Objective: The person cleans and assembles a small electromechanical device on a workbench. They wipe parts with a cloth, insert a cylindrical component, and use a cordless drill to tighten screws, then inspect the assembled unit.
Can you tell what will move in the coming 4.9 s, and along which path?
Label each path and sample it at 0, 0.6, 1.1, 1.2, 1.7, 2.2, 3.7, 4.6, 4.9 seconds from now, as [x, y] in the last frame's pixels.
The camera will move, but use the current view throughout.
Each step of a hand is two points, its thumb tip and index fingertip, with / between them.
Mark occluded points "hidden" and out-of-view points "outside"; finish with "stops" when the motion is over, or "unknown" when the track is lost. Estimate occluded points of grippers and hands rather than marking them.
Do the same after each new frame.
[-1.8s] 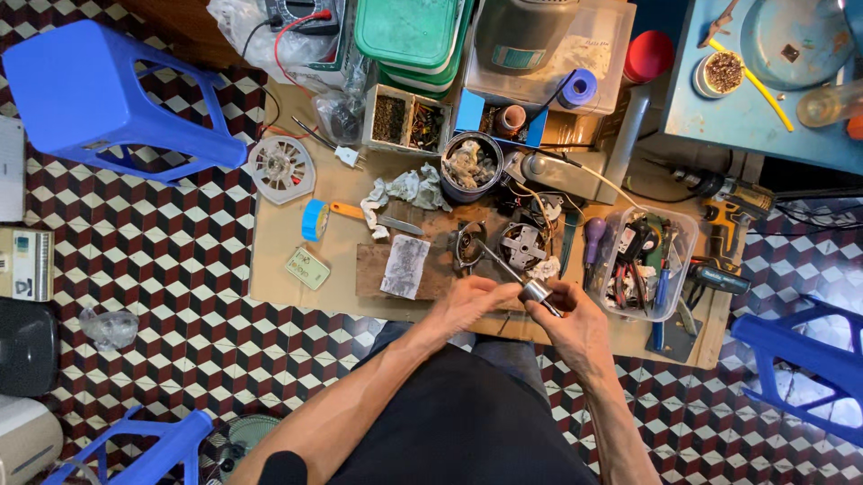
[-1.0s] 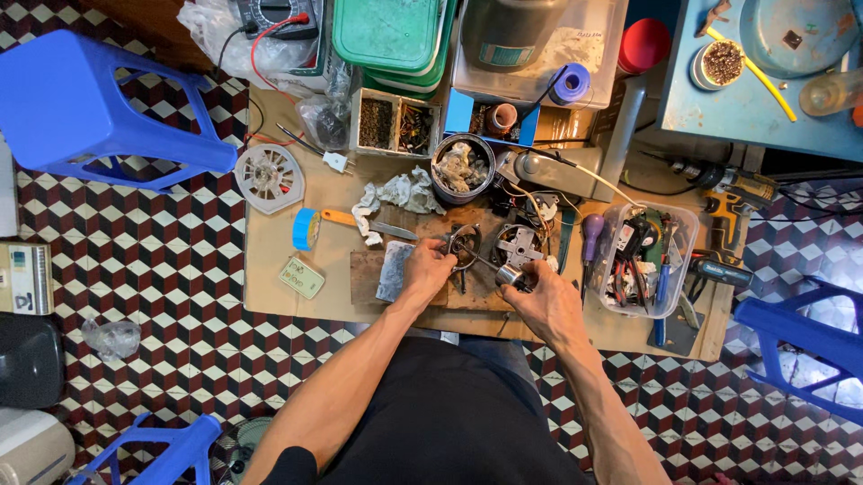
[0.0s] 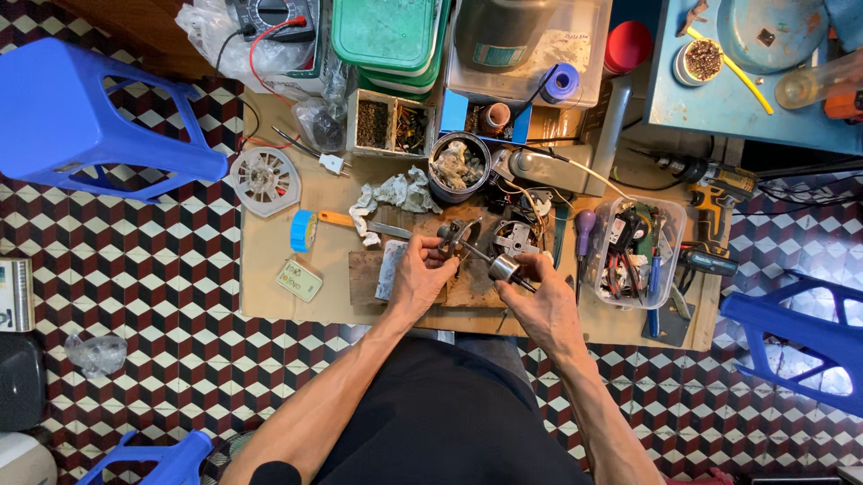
metal motor rotor with shaft: [504, 268] [484, 266] [486, 272] [486, 270] [434, 255] [407, 260] [510, 221] [532, 223] [523, 229]
round dark motor end cover: [458, 238] [466, 255] [470, 263] [468, 261] [427, 244] [399, 249] [499, 216] [523, 219] [518, 225]
wired motor stator housing with bracket: [514, 238] [514, 238] [514, 238] [514, 238] [514, 238] [514, 239] [560, 232] [556, 223] [549, 224]
left hand: [456, 260]/[440, 245] [468, 281]/[455, 261] [438, 243]/[446, 214] [454, 246]/[467, 219] [402, 211]/[442, 220] [377, 220]/[416, 228] [485, 206]/[494, 202] [510, 212]/[515, 212] [502, 217]/[513, 218]
right hand: [501, 286]/[518, 261] [481, 282]/[496, 262] [489, 289]/[491, 269] [488, 287]/[488, 267] [518, 274]/[512, 267] [485, 248]/[543, 228] [586, 227]/[565, 220] [557, 220]/[563, 200] [549, 219]/[560, 201]

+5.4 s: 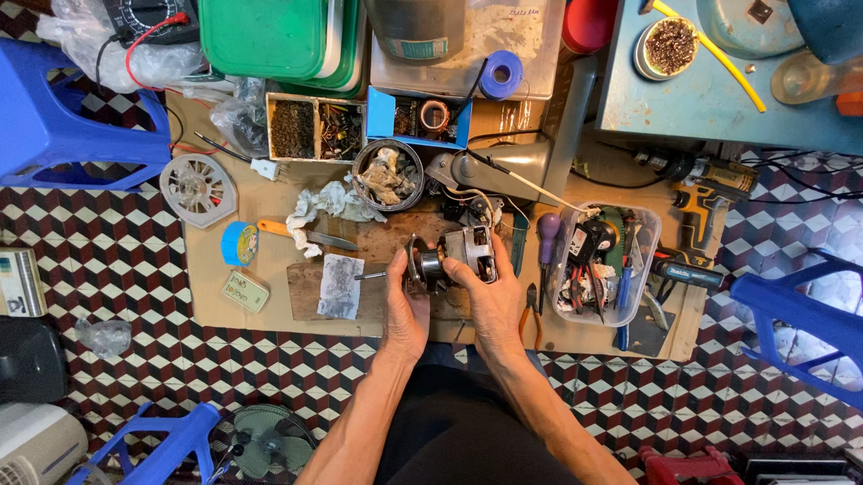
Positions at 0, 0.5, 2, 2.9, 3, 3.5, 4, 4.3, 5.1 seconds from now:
wired motor stator housing with bracket: [469, 253] [468, 255] [458, 261] [457, 259] [458, 259] [459, 255] [457, 258] [451, 258] [461, 259]
left hand: [399, 256]/[420, 246] [398, 257]/[419, 247] [410, 261]/[422, 248] [417, 259]/[420, 246] [418, 260]/[421, 246] [421, 258]/[421, 243] [416, 259]/[417, 242] [410, 254]/[419, 243] [422, 253]/[426, 242]
right hand: [449, 265]/[479, 232] [451, 263]/[473, 233] [443, 271]/[456, 249] [442, 271]/[463, 249] [441, 272]/[465, 249] [446, 263]/[456, 254] [443, 263]/[455, 255] [434, 265]/[471, 243] [439, 270]/[477, 243]

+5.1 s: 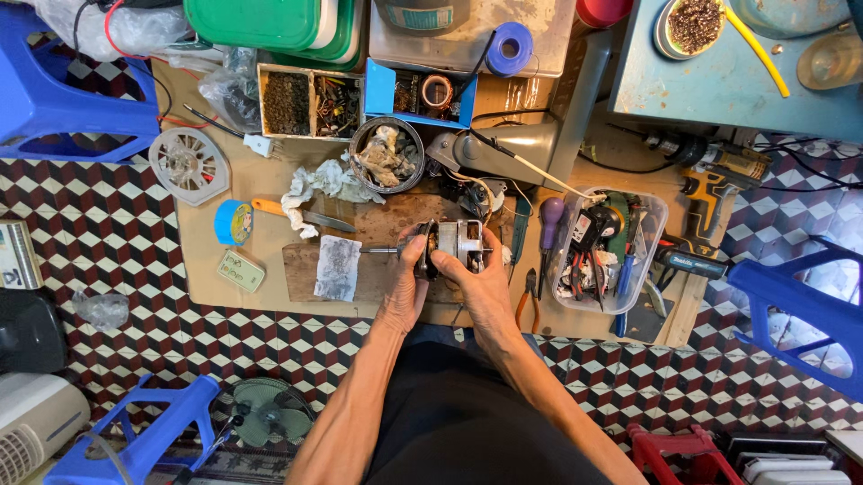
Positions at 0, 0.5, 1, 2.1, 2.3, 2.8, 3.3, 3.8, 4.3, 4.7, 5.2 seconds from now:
metal motor rotor with shaft: [437, 249] [437, 244] [433, 244] [442, 240] [444, 243] [439, 242] [442, 243] [442, 248] [459, 256] stops
round dark motor end cover: [426, 249] [426, 244] [423, 245] [438, 242] [440, 244] [431, 244] [433, 243] [432, 248] [449, 258] stops
wired motor stator housing with bracket: [461, 247] [461, 244] [454, 243] [476, 236] [477, 238] [467, 236] [473, 238] [468, 246] [477, 252] stops
left hand: [421, 240]/[425, 227] [422, 236]/[427, 223] [423, 237]/[424, 222] [467, 276]/[436, 207] [468, 277]/[437, 208] [463, 276]/[430, 209] [454, 275]/[430, 206] [399, 239]/[419, 228] [478, 294]/[457, 216] [481, 284]/[470, 220] [481, 285]/[470, 216]
right hand: [438, 258]/[478, 229] [441, 254]/[473, 225] [480, 234]/[459, 226] [495, 221]/[473, 216] [494, 219]/[471, 216] [486, 224]/[466, 215] [480, 230]/[466, 221] [462, 248]/[476, 222] [473, 257]/[486, 227] [489, 246]/[486, 225] [485, 248]/[486, 226]

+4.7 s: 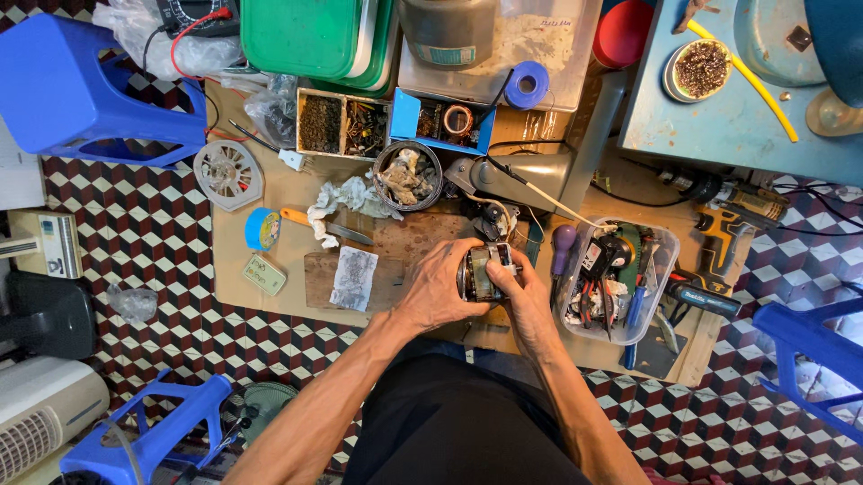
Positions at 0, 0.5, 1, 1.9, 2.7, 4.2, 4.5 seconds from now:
left hand: [486, 302]/[480, 240] [487, 302]/[480, 236] [493, 300]/[480, 233] [487, 302]/[479, 240] [409, 267]/[394, 240] [465, 287]/[453, 244] [462, 286]/[456, 246]

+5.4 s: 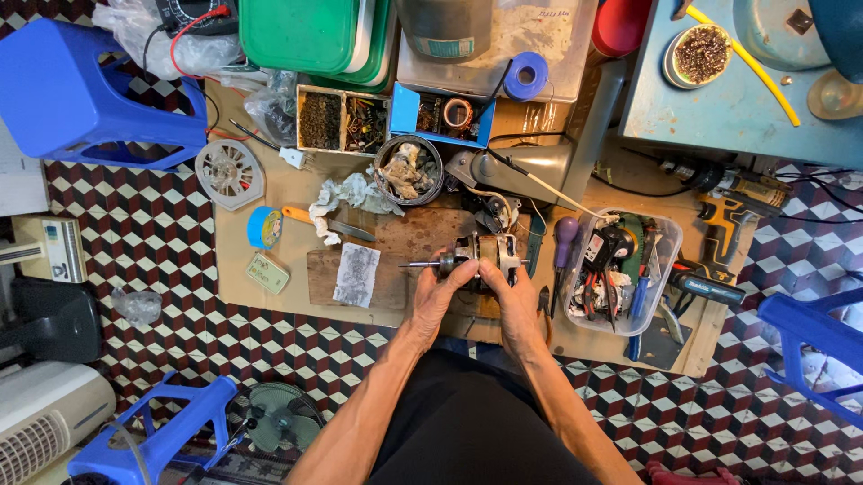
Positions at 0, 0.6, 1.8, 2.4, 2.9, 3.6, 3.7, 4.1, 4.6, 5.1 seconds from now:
metal motor rotor with shaft: [469, 261] [472, 258] [472, 257] [472, 259] [456, 255] [468, 263] [469, 264] [455, 265] [418, 263] [430, 260]
round dark motor end cover: [462, 261] [465, 258] [464, 258] [463, 259] [450, 254] [451, 257] [451, 258] [435, 256] [395, 243] [406, 247]
wired motor stator housing with bracket: [495, 259] [497, 257] [498, 255] [496, 257] [482, 257] [475, 261] [475, 262] [458, 262] [410, 252] [421, 257]
left hand: [469, 268]/[466, 249] [463, 261]/[457, 243] [458, 259]/[458, 239] [462, 262]/[462, 238] [454, 256]/[446, 227] [432, 260]/[422, 249] [428, 266]/[427, 254] [445, 268]/[423, 249] [390, 240]/[408, 241] [402, 250]/[413, 240]
right hand: [487, 264]/[492, 252] [494, 258]/[490, 249] [491, 260]/[490, 247] [488, 263]/[490, 249] [499, 264]/[472, 252] [456, 272]/[492, 257] [453, 273]/[498, 256] [433, 277]/[488, 257] [515, 269]/[527, 257] [525, 260]/[530, 253]

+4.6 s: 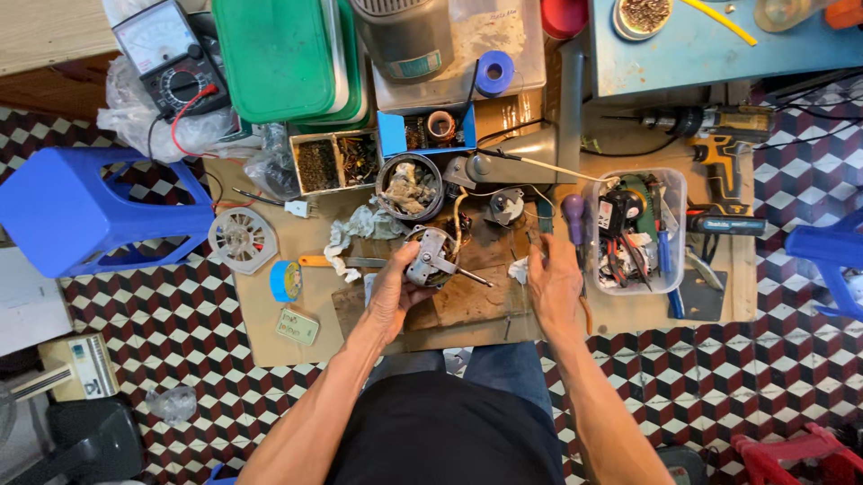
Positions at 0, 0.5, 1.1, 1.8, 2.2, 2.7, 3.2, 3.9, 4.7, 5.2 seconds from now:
metal motor rotor with shaft: [442, 264] [452, 258] [436, 262] [438, 265] [461, 265] [463, 262] [460, 274] stops
round dark motor end cover: [415, 251] [426, 252] [417, 256] [420, 257] [433, 247] [439, 246] [435, 259] [433, 255] [430, 258] [427, 262]
wired motor stator housing with bracket: [431, 256] [443, 257] [436, 259] [438, 263] [452, 255] [456, 255] [451, 266] stops
long thin dark screw: [508, 327] [508, 327] [508, 327] [508, 327] [508, 327] [507, 323] [479, 299] [468, 288] stops
left hand: [410, 246]/[427, 248] [424, 252]/[431, 246] [426, 257]/[423, 246] [430, 259]/[425, 244] [436, 249]/[432, 238] [438, 246]/[439, 242] [428, 262]/[440, 256] [428, 257]/[438, 253] [426, 261]/[437, 256] [421, 265]/[431, 261]
right hand: [536, 248]/[543, 234] [544, 235]/[546, 227] [436, 229]/[437, 221] [430, 230]/[437, 224] [533, 286]/[526, 290] [503, 326]/[510, 329] [474, 312]/[477, 298] [457, 300]/[464, 297] [452, 299]/[464, 291] [452, 318]/[463, 303]

